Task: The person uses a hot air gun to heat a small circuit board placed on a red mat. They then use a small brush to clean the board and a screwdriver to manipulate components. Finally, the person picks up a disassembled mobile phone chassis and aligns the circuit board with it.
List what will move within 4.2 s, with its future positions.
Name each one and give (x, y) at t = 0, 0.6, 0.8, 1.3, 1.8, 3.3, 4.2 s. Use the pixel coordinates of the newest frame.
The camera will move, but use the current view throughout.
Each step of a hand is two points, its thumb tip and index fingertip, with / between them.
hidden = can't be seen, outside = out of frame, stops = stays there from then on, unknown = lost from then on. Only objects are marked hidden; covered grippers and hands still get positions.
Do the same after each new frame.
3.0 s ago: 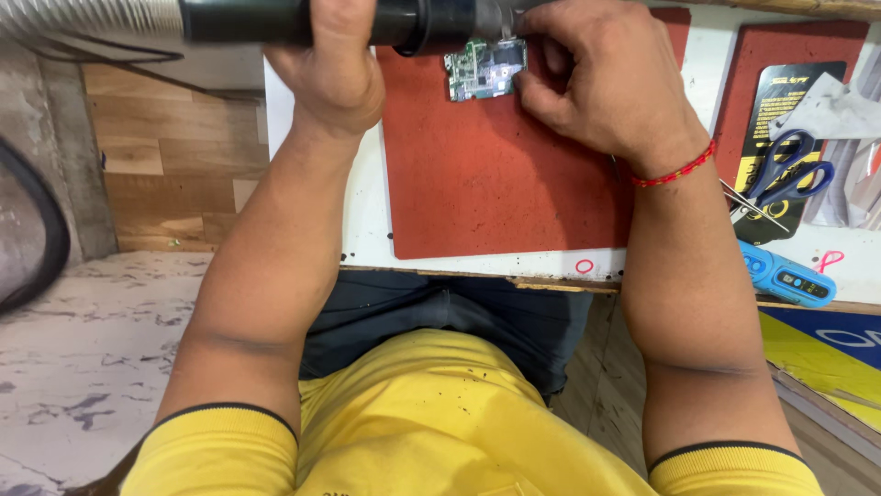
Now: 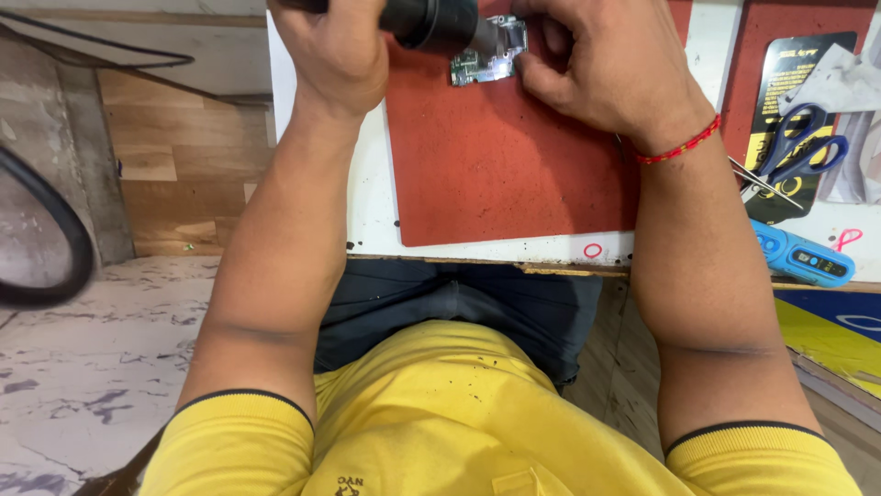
black hot air gun: hidden (351, 1) outside outside hidden hidden outside

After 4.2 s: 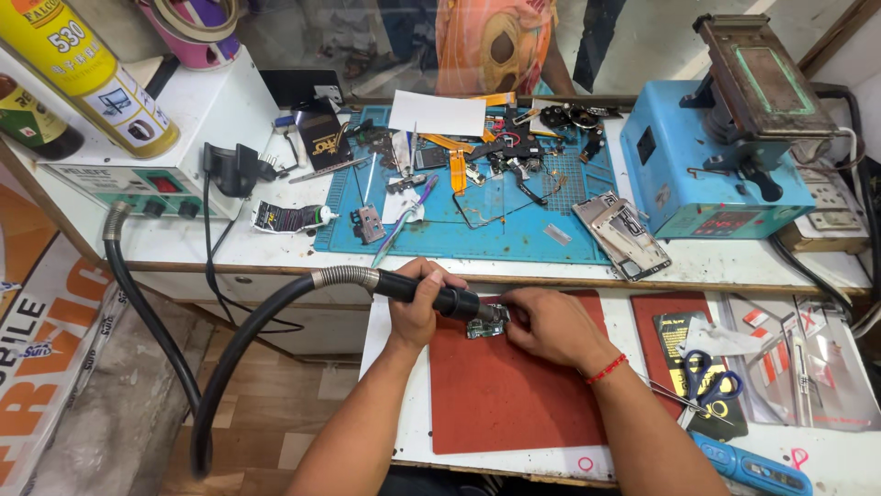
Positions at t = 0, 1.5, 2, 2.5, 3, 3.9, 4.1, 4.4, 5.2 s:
right hand: (511, 324)/(505, 301) (507, 328)/(501, 304) (506, 331)/(500, 308) (508, 324)/(502, 300) (506, 324)/(501, 302) (508, 322)/(500, 301) (525, 306)/(522, 278) unknown

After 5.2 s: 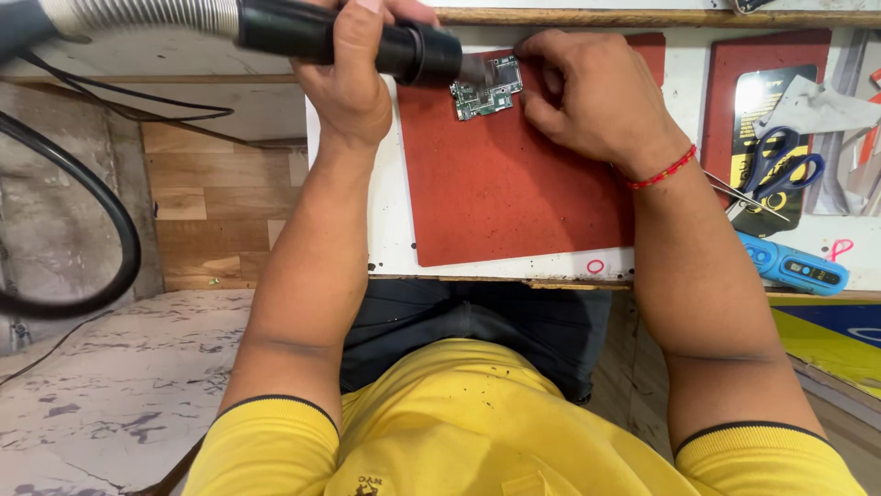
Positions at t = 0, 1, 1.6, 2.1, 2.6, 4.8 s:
left hand: (367, 0)/(387, 7) outside/(391, 26) outside/(378, 30) outside/(386, 24) outside/(383, 13) unknown
right hand: (530, 92)/(524, 57) (523, 90)/(515, 54) (522, 92)/(515, 53) (521, 86)/(515, 45) (521, 91)/(513, 55) (595, 298)/(601, 292)

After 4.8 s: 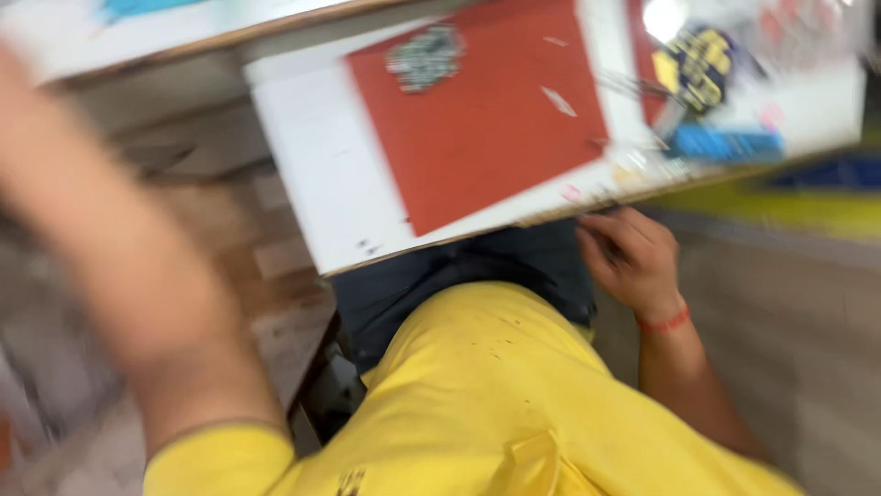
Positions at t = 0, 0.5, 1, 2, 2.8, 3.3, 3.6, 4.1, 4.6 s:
long blue circuit board: hidden hidden outside (824, 374) (748, 217) (580, 55) (573, 69) (548, 88) (548, 88)
right hand: (584, 229)/(588, 221) (665, 238)/(675, 230) (670, 178)/(679, 168) (588, 163)/(600, 160) (570, 180)/(581, 166) (561, 183)/(564, 187) (558, 184)/(560, 184) (561, 184)/(565, 187) (552, 189)/(561, 192)

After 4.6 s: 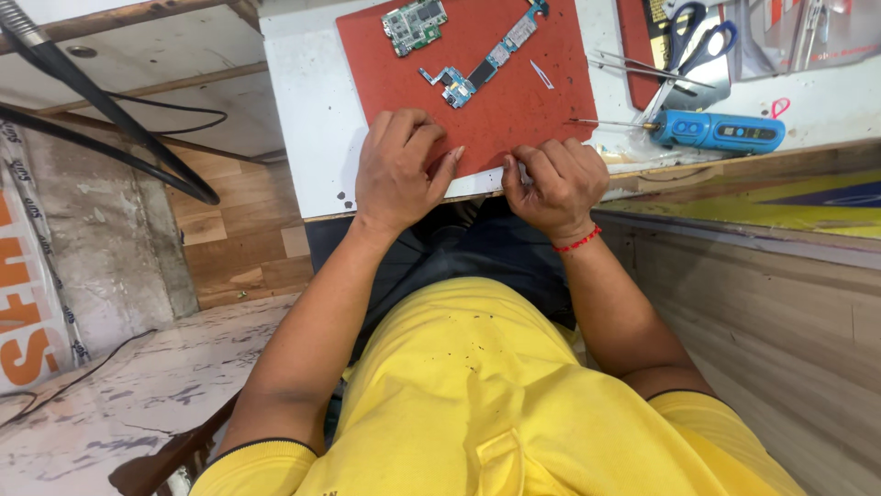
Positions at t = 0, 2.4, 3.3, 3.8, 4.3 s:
long blue circuit board: (496, 58) (496, 58) (494, 77) hidden hidden
right hand: (508, 152)/(517, 155) outside (533, 69)/(531, 47) unknown

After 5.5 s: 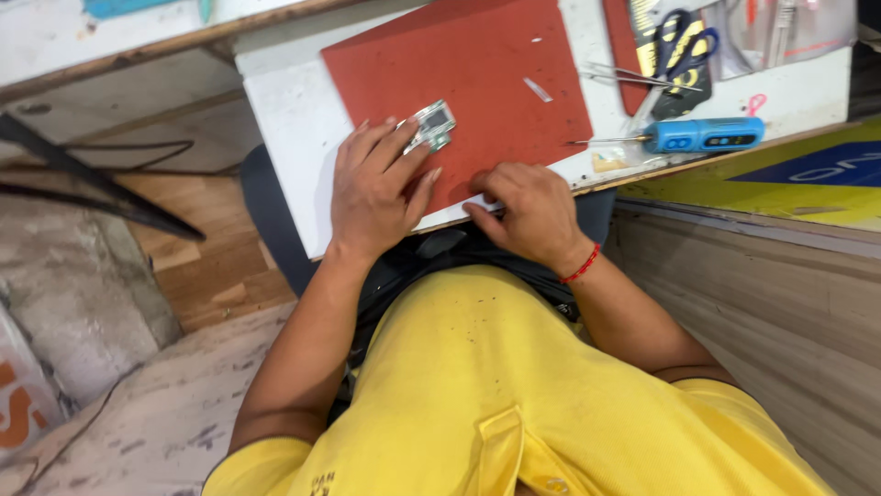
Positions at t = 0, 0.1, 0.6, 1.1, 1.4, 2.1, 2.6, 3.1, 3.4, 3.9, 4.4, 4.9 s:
small green circuit board: (428, 128) (425, 130) (423, 130) (423, 130) (423, 130) (423, 112) stops
purple and teal toothbrush: (207, 8) (205, 4) outside (485, 116) (492, 100) (461, 142) (472, 129) (458, 154) (455, 144) (453, 136) (469, 107) (473, 142)
left hand: (433, 171)/(425, 144) (433, 176)/(424, 155) outside (444, 181)/(429, 161) (466, 181)/(446, 160) (443, 151)/(396, 90) (432, 148)/(402, 104) stops
right hand: (467, 205)/(475, 193) (463, 206)/(475, 194) (457, 202)/(474, 195) (480, 168)/(481, 112) (505, 130)/(494, 86) (490, 161)/(461, 132) (503, 155)/(472, 126) (495, 171)/(465, 137) (501, 166)/(464, 121) (491, 154)/(453, 118) (501, 147)/(463, 110) (497, 165)/(472, 132)

